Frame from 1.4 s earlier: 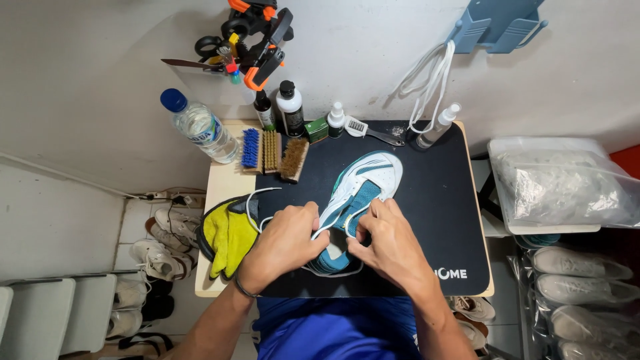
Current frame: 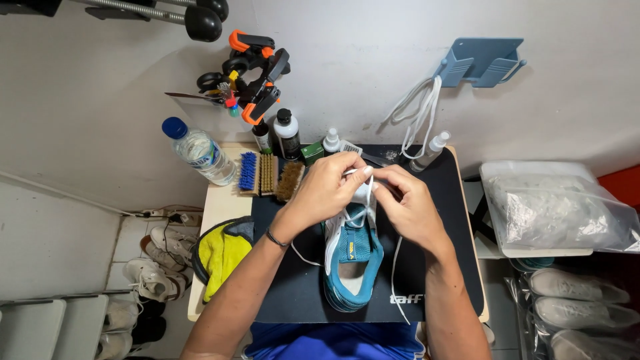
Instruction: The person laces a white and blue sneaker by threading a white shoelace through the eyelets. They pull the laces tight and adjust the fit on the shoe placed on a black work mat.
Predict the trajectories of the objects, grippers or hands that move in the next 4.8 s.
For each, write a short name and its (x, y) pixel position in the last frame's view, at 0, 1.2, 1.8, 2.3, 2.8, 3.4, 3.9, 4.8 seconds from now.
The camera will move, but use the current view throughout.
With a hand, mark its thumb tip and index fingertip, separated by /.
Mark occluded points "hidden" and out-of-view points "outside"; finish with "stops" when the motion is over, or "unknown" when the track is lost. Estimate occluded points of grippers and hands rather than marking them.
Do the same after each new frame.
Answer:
white shoelace: (366, 192) (366, 164) (363, 183) (366, 185) (367, 192) (358, 202) (362, 204) (367, 204)
left hand: (368, 167)/(365, 177) (368, 179)/(369, 181) (367, 188)/(369, 187) (370, 186)/(384, 192) (367, 182)/(380, 188) (360, 178)/(374, 190) (362, 179)/(376, 189) (369, 179)/(383, 190)
right hand: (373, 184)/(366, 173) (377, 138)/(376, 127) (362, 200)/(363, 200) (363, 206)/(357, 205) (362, 207)/(358, 207) (356, 224)/(355, 223) (358, 224)/(361, 228) (359, 211)/(365, 213)

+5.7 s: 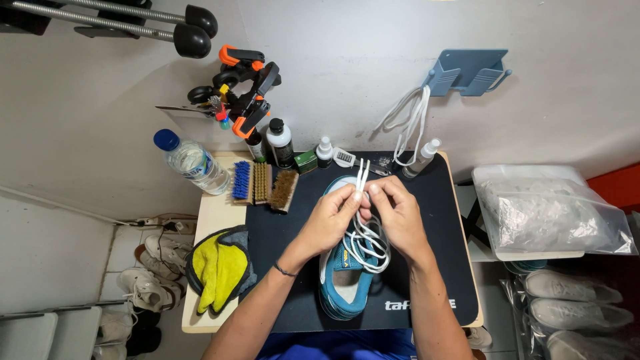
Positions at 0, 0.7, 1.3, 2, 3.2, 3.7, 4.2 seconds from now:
white and teal sneaker: (346, 251) (340, 259) (335, 277) stops
white shoelace: (366, 230) (353, 242) (348, 257) (350, 255) (348, 247) (350, 238) (356, 220)
left hand: (361, 192)/(369, 207) (334, 194)/(345, 205) (338, 202)/(346, 215) (351, 202)/(353, 216) (351, 204)/(361, 215) (353, 201)/(363, 212) (358, 204)/(366, 215)
right hand: (371, 185)/(361, 189) (352, 207)/(353, 188) (362, 195)/(354, 191) (345, 190)/(343, 198) (345, 191)/(343, 202) (367, 175)/(347, 192) (378, 170)/(369, 175)

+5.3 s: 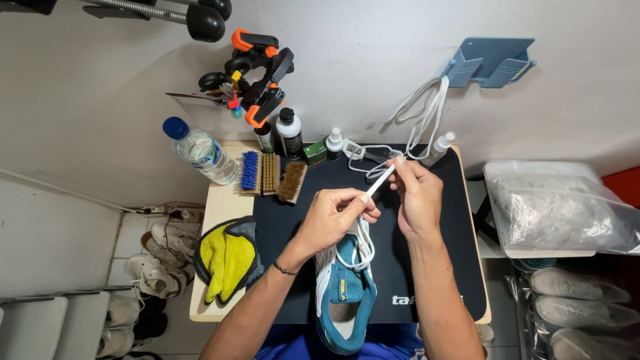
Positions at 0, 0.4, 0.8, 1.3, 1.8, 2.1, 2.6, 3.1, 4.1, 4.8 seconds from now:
white shoelace: (369, 196) (370, 193) (370, 184) (372, 179) (371, 177) (373, 175) (384, 189) (388, 199) (404, 206) (390, 199)
left hand: (368, 198)/(378, 208) (370, 194)/(380, 204) (370, 187)/(381, 196) (372, 190)/(381, 196) (366, 197)/(374, 206) (357, 204)/(363, 202) (373, 226)/(382, 217) (388, 253)/(388, 256) (378, 237)/(377, 244) (367, 215)/(363, 208)
right hand: (396, 157)/(388, 162) (370, 172)/(371, 188) (367, 177)/(364, 189) (372, 173)/(363, 184) (367, 168)/(362, 183) (368, 168)/(365, 180) (394, 171)/(389, 175) (395, 188)/(392, 187) (456, 216)/(457, 210) (400, 192)/(403, 193)

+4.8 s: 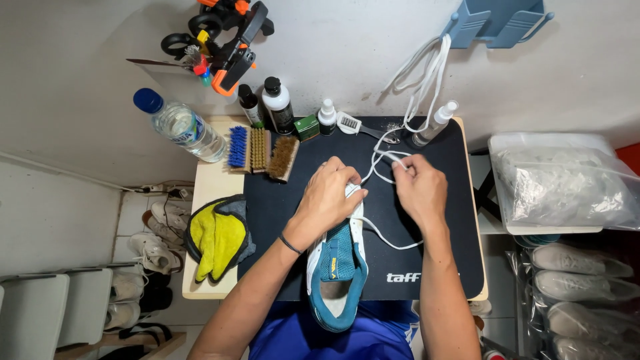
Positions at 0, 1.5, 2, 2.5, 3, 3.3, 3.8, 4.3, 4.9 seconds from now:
white and teal sneaker: (336, 250) (331, 245) (321, 239) stops
white shoelace: (385, 175) (381, 179) (386, 183) (379, 186) (348, 185) (346, 192) (357, 194) stops
left hand: (360, 192)/(355, 184) (333, 273)/(309, 246) (302, 231)/(307, 224) (299, 205)/(326, 206) (349, 212)/(341, 212) (344, 205)/(343, 207) (343, 195)/(348, 201) (346, 195)/(351, 199) (351, 206)/(354, 216)
right hand: (396, 167)/(399, 168) (352, 171)/(342, 173) (382, 182)/(379, 196) (371, 177)/(371, 196) (330, 172)/(338, 184) (352, 177)/(343, 195) (348, 233)/(353, 237) (353, 235)/(361, 240) (350, 170)/(346, 167)

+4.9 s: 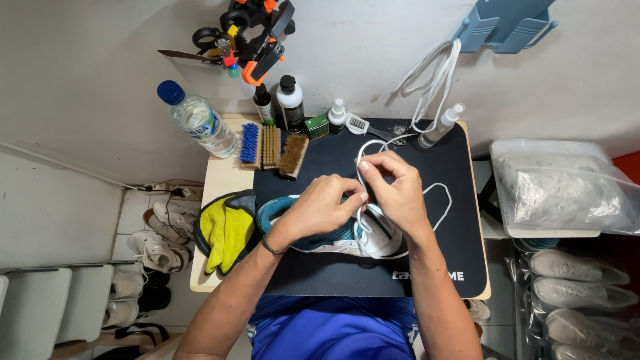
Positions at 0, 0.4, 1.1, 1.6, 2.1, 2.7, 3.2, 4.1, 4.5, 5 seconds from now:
white shoelace: (364, 185) (366, 193) (363, 197) (371, 205) (377, 209) (377, 205) (390, 208) (385, 222) (395, 216) (398, 222)
left hand: (362, 197)/(364, 207) (362, 192)/(360, 205) (357, 161)/(360, 167) (360, 174)/(367, 184) (359, 172)/(364, 178) (369, 165)/(373, 172) (361, 155)/(369, 166) (347, 214)/(349, 206) (348, 207)/(348, 207) (349, 205)/(345, 209)
right hand: (361, 164)/(357, 161) (360, 170)/(356, 173) (365, 211)/(366, 216) (384, 179)/(362, 182) (365, 180)/(369, 188) (375, 215)/(378, 219) (398, 226)/(401, 228) (374, 202)/(371, 201) (360, 221)/(360, 219) (359, 215)/(362, 226)

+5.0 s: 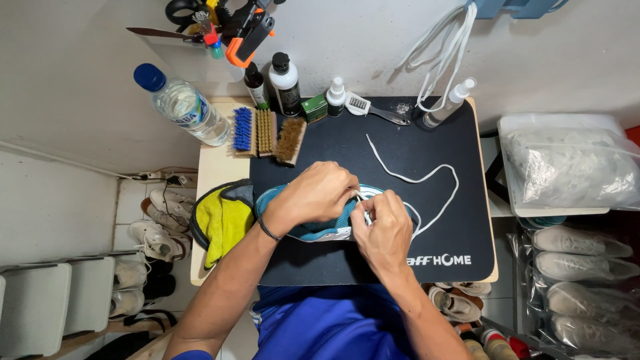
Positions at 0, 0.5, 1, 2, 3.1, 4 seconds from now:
white shoelace: (405, 210) (407, 209) (379, 201) (371, 196) (365, 194) (362, 190)
left hand: (352, 194)/(348, 198) (352, 191)/(346, 197) (354, 161)/(354, 160) (362, 194)/(354, 187) (366, 150)/(355, 161) (358, 151)/(351, 162)
right hand: (363, 204)/(367, 215) (356, 204)/(364, 212) (355, 182)/(361, 187) (361, 162)/(358, 175) (354, 200)/(356, 200) (352, 195)/(354, 192)

